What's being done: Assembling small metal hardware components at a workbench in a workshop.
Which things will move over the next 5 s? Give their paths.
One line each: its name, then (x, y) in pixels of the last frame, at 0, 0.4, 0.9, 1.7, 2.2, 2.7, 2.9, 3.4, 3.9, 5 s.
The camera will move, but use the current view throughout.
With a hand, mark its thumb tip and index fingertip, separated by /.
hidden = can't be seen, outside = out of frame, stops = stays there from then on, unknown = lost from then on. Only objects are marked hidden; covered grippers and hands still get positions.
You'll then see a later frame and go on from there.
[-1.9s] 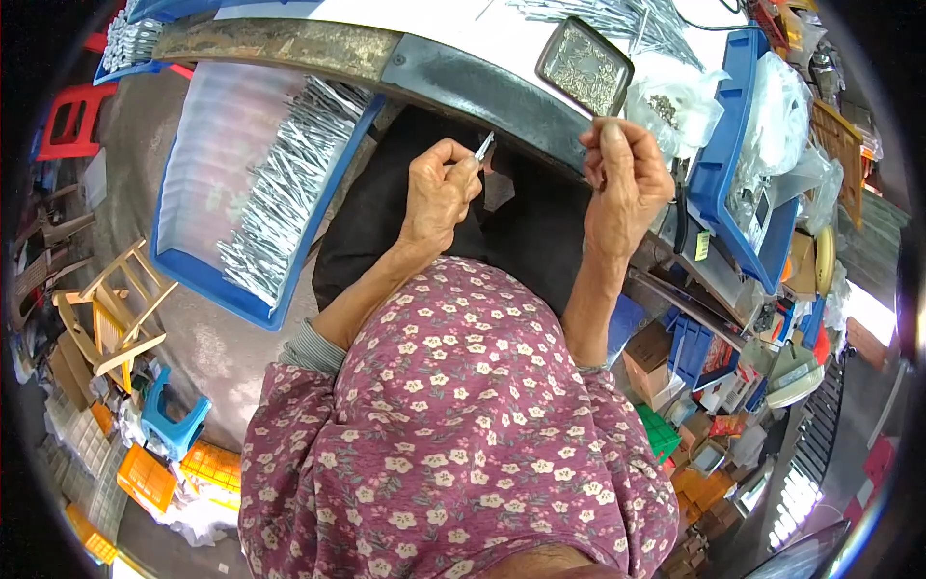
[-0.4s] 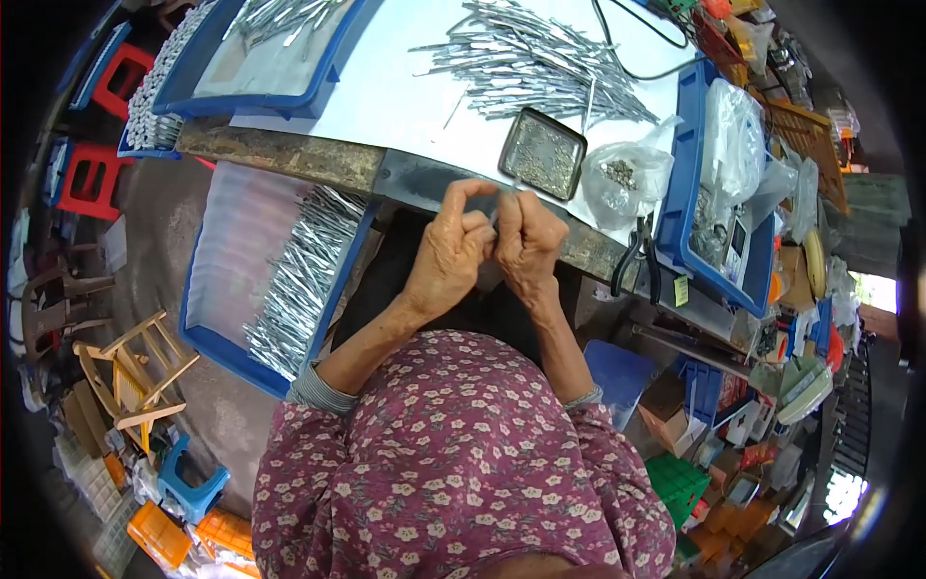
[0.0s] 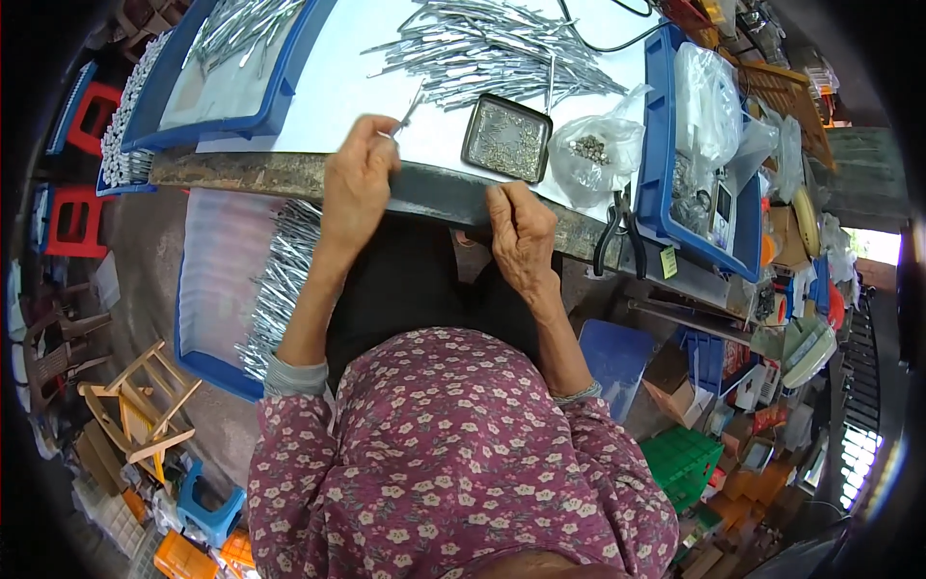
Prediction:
slim silver metal rod: (408, 113) (364, 90) (341, 102) stops
slim silver metal rod: (411, 107) (411, 107) (415, 98) (416, 105) (473, 127) (489, 121) (501, 115) (497, 117) (497, 117) (509, 133)
left hand: (385, 143)/(394, 134) (353, 98)/(350, 95) (402, 108)/(397, 95) (407, 118)/(418, 105) (458, 151)/(467, 137) (478, 142)/(483, 132) (492, 134)/(495, 123) (498, 131)/(501, 117) (494, 135)/(498, 122) (499, 145)/(504, 138)
right hand: (492, 191)/(501, 206) (510, 190)/(515, 196) (506, 167)/(509, 166) (499, 157)/(509, 148) (504, 148)/(513, 141) (515, 140)/(518, 139) (516, 143)/(519, 141) (515, 143)/(513, 139) (505, 150)/(506, 147) (518, 143)/(515, 147)

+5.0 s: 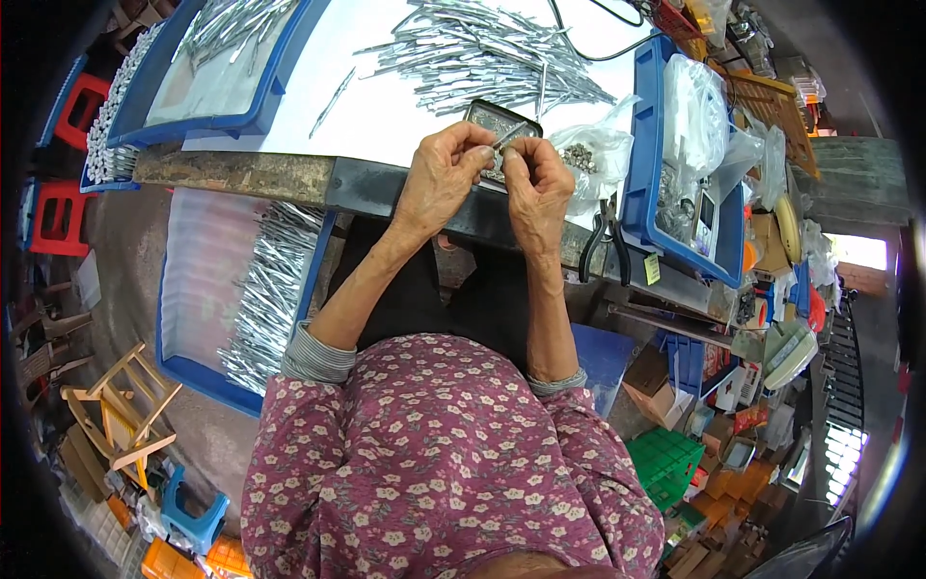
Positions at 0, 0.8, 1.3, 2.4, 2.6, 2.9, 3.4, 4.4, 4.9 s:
slim silver metal rod: (502, 140) (502, 153) (498, 157) (500, 159) (492, 168) (499, 164) (495, 157) stops
left hand: (492, 152)/(497, 145) (495, 163)/(495, 164) (488, 164)/(489, 161) (494, 175)/(492, 171) (496, 176)/(497, 167) (494, 174)/(496, 163) (487, 167)/(489, 159) (479, 169)/(484, 159) (479, 172)/(487, 163)
right hand: (510, 150)/(507, 154) (510, 160)/(506, 164) (509, 160)/(503, 166) (576, 161)/(575, 148) (573, 158)/(574, 154) (575, 155)/(578, 154) (560, 160)/(560, 153) (495, 170)/(505, 157) (499, 171)/(510, 160)

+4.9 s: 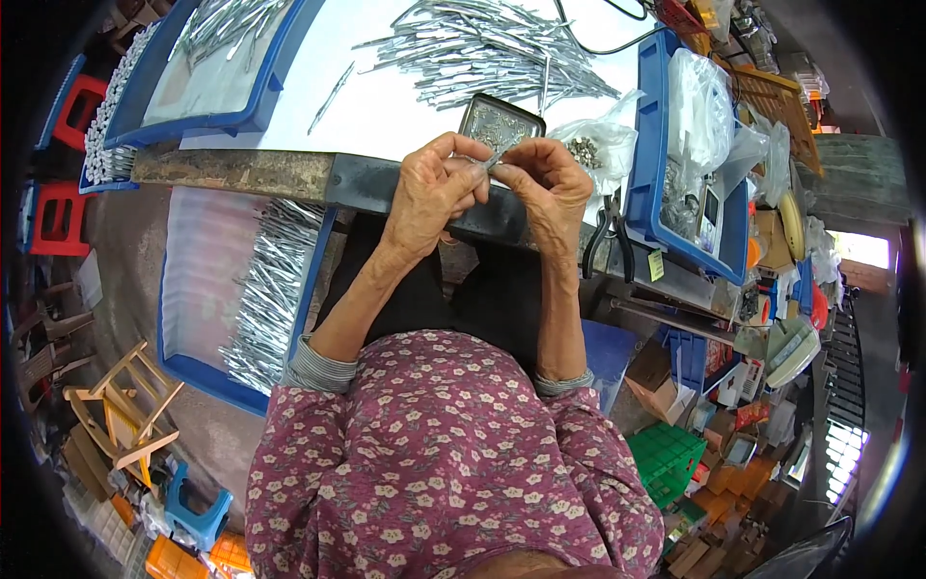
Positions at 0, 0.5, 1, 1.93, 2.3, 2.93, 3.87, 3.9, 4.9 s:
slim silver metal rod: (492, 158) (493, 160) (485, 139) (484, 149) (476, 138) (344, 80) (314, 87) stops
left hand: (481, 168)/(488, 159) (486, 168)/(492, 161) (476, 151)/(483, 145) (482, 157)/(478, 151) (474, 149)/(465, 141) (338, 93)/(340, 84) (383, 69)/(387, 64) (381, 69)/(386, 63) (460, 143)/(470, 128)
right hand: (501, 167)/(512, 155) (502, 163)/(521, 146) (497, 146)/(506, 133) (500, 138)/(521, 116) (497, 125)/(504, 109) (498, 159)/(505, 138) (512, 172)/(513, 156) (513, 167)/(514, 152) (507, 137)/(510, 138)

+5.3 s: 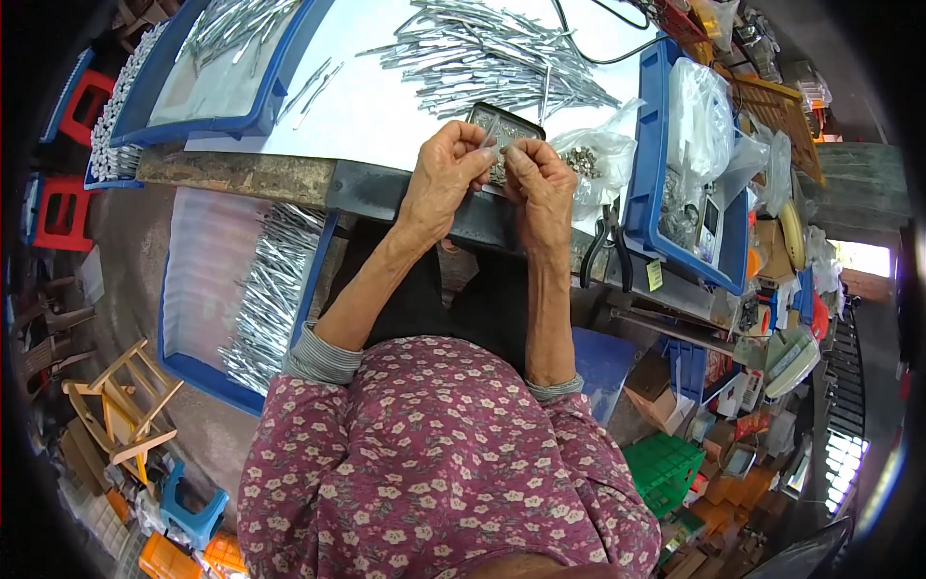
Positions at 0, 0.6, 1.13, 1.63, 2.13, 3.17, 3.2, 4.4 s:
slim silver metal rod: (486, 142) (498, 149) (480, 172) (492, 160) (493, 159) (492, 166) (492, 166) (503, 165)
left hand: (493, 153)/(494, 145) (495, 160)/(501, 145) (485, 165)/(494, 150) (487, 170)/(491, 159) (489, 167)/(489, 157) (481, 167)/(484, 164) (481, 167)/(483, 165) (495, 178)/(498, 173)
right hand: (516, 148)/(508, 153) (528, 144)/(522, 149) (515, 159)/(509, 149) (510, 161)/(513, 150) (507, 162)/(513, 152) (521, 171)/(527, 147) (520, 171)/(526, 147) (578, 159)/(582, 162)

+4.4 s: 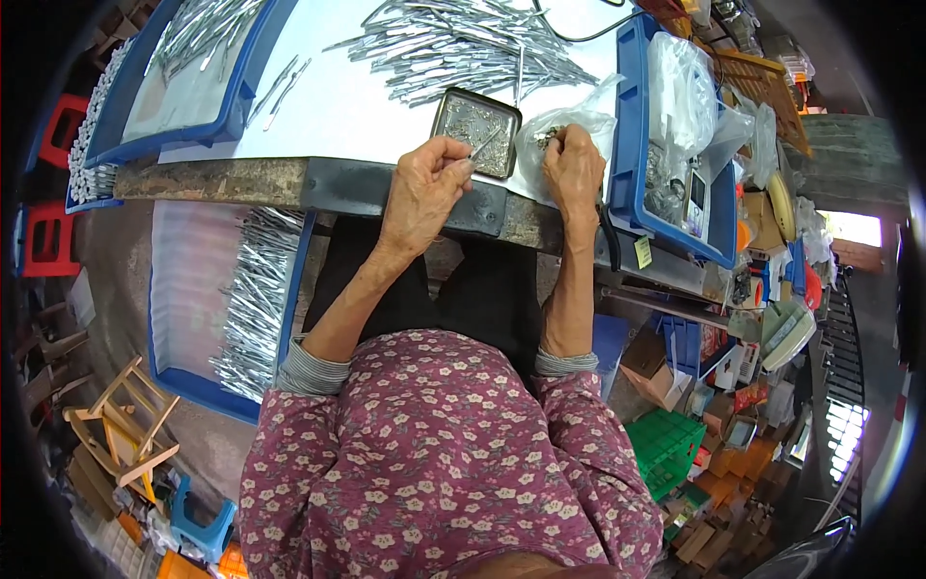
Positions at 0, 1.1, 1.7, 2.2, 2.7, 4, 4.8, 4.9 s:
slim silver metal rod: (479, 149) (474, 147) (470, 147) (473, 150) (472, 145) (449, 125) (455, 121) (458, 122)
left hand: (472, 164)/(474, 159) (465, 154)/(472, 146) (462, 155)/(468, 146) (464, 156)/(471, 147) (458, 153)/(466, 145) (439, 142)/(442, 131) (439, 138)/(445, 128) (442, 139)/(450, 129)
right hand: (557, 139)/(562, 142) (528, 146)/(531, 139) (479, 154)/(491, 139) (483, 153)/(502, 129) (481, 149)/(497, 122) (460, 129)/(468, 113) (457, 129)/(470, 116) (461, 130)/(476, 114)

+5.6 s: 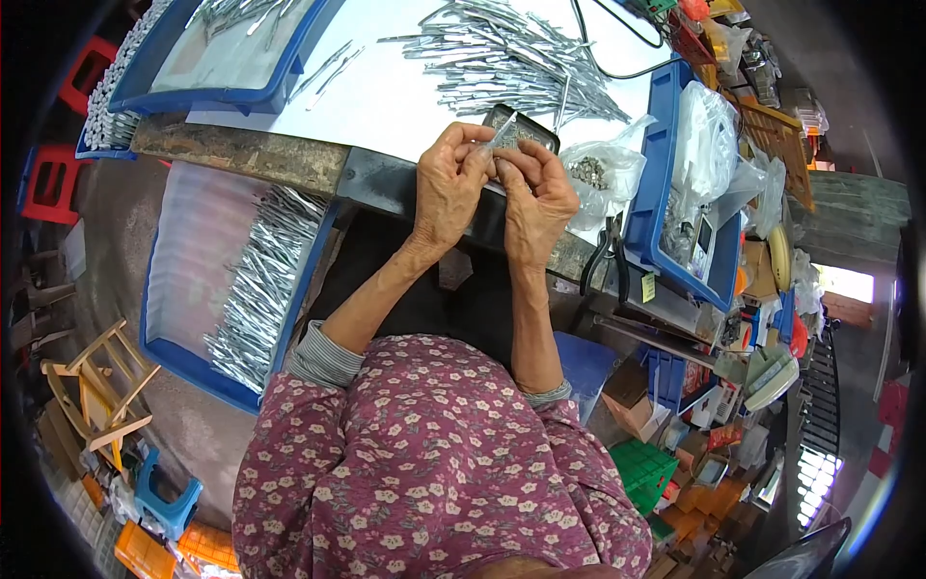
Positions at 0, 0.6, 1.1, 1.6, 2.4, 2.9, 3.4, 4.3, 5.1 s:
slim silver metal rod: (498, 136) (502, 145) (502, 154) (505, 160) (503, 150) stops
left hand: (486, 150)/(492, 141) (491, 156)/(499, 148) (493, 160)/(500, 151) (491, 169)/(501, 162) (485, 160)/(492, 152) (483, 156)/(488, 147) (489, 161)/(496, 153) stops

